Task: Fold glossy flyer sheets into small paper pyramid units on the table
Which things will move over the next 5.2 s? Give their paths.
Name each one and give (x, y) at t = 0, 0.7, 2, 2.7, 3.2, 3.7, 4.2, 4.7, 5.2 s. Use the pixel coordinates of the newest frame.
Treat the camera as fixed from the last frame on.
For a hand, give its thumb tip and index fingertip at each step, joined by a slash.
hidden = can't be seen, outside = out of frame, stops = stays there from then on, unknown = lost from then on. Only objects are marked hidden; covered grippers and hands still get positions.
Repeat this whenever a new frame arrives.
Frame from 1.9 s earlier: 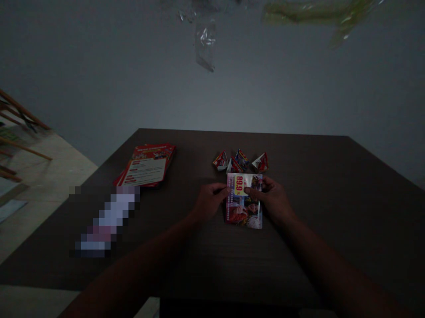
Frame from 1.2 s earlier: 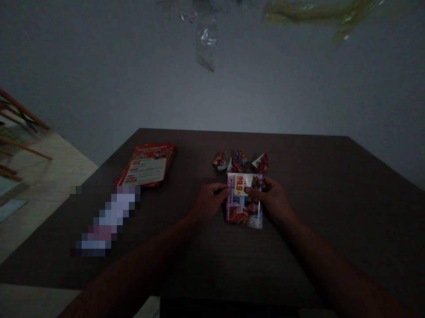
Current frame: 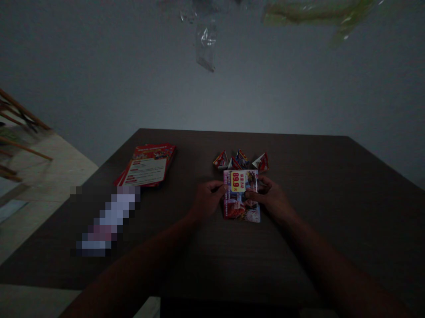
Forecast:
colorful glossy flyer sheet: (241, 195) (239, 192) (240, 191) (240, 190) (242, 193) (243, 196) (244, 199) (236, 187) (239, 183)
left hand: (228, 186)/(229, 190) (224, 184)/(225, 186) (226, 184)/(226, 183) (230, 188)/(231, 189) (233, 191)/(233, 193) (235, 192)/(236, 194) (237, 194)/(236, 198) (228, 186)/(229, 187) (219, 177)/(223, 184)
right hand: (246, 194)/(250, 179) (250, 191)/(252, 179) (252, 188)/(253, 188) (255, 184)/(253, 187) (255, 184)/(254, 190) (258, 180)/(255, 182) (262, 177)/(258, 179) (256, 188)/(252, 181) (257, 188)/(253, 186)

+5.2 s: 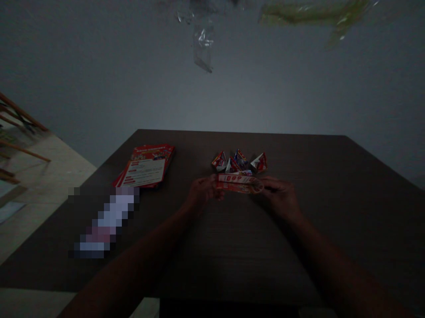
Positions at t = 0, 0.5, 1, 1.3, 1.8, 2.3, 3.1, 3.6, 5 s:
colorful glossy flyer sheet: (237, 183) (237, 182) (236, 184) (235, 189) (234, 189) (233, 191) (233, 193) (234, 194) (236, 198)
left hand: (217, 177)/(221, 184) (232, 192)/(230, 191) (234, 192)/(233, 192) (229, 189)/(230, 188) (235, 195)/(235, 190) (235, 195)/(235, 192) (237, 197)/(235, 193) (238, 198)/(236, 193) (237, 202)/(236, 200)
right hand: (255, 188)/(252, 185) (250, 192)/(251, 193) (249, 191)/(252, 194) (249, 192)/(252, 195) (248, 194)/(249, 196) (248, 192)/(249, 196) (251, 188)/(250, 192) (251, 188)/(250, 191) (258, 180)/(258, 183)

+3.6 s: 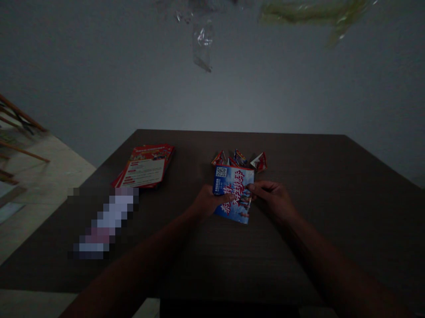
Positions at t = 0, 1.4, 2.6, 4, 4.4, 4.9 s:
colorful glossy flyer sheet: (234, 194) (236, 199) (241, 207) (232, 212) (231, 207) (233, 204)
left hand: (238, 198)/(236, 193) (237, 203)/(235, 200) (227, 189)/(228, 187) (226, 194)/(226, 195) (219, 188)/(219, 189) (215, 186)/(214, 188)
right hand: (251, 188)/(250, 191) (258, 180)/(258, 183) (249, 191)/(250, 195) (252, 200)/(249, 200) (254, 196)/(253, 197) (257, 191)/(256, 193)

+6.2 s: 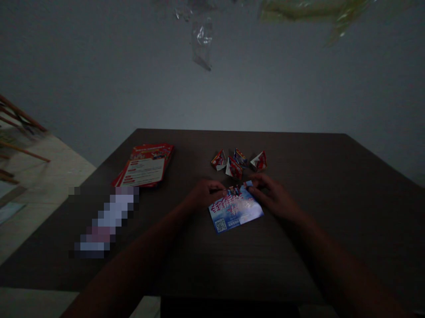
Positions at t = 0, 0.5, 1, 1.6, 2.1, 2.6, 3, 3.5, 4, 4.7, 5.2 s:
colorful glossy flyer sheet: (236, 208) (231, 181) (239, 186) (243, 193) (246, 187) (245, 187) (244, 187) (244, 180) (246, 175) (246, 176) (241, 195)
left hand: (226, 194)/(226, 196) (219, 177)/(218, 178) (225, 181)/(224, 182) (226, 192)/(233, 186) (226, 194)/(234, 187) (225, 194)/(233, 186) (225, 193)/(231, 185) (224, 190)/(229, 183) (227, 189)/(228, 189) (222, 190)/(219, 172) (228, 200)/(229, 191)
right hand: (252, 190)/(248, 181) (253, 193)/(246, 181) (247, 199)/(241, 190) (252, 200)/(249, 186) (249, 202)/(246, 187) (249, 203)/(246, 187) (249, 201)/(247, 187) (252, 194)/(249, 185) (255, 187)/(253, 193) (255, 184)/(253, 193) (252, 195)/(247, 197)

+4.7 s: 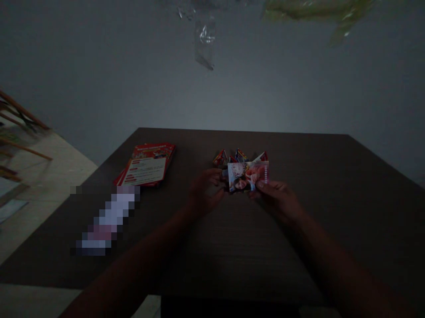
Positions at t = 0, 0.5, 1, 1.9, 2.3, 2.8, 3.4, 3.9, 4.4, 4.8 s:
colorful glossy flyer sheet: (248, 177) (243, 195) (234, 188) (241, 205) (234, 209) (237, 208) (233, 206) (236, 208) (239, 210) (235, 211)
left hand: (224, 190)/(220, 172) (230, 200)/(231, 192) (224, 186)/(222, 185) (230, 192)/(232, 194) (228, 190)/(230, 192) (232, 204)/(235, 193) (227, 190)/(226, 203) (228, 198)/(231, 202) (230, 205)/(240, 195) (233, 199)/(237, 190)
right hand: (258, 185)/(255, 193) (254, 195)/(248, 198) (257, 184)/(253, 175) (256, 192)/(254, 189) (254, 204)/(253, 198) (253, 199)/(254, 197) (252, 201)/(251, 200) (255, 197)/(255, 198) (255, 196)/(257, 199) (252, 202)/(254, 203)

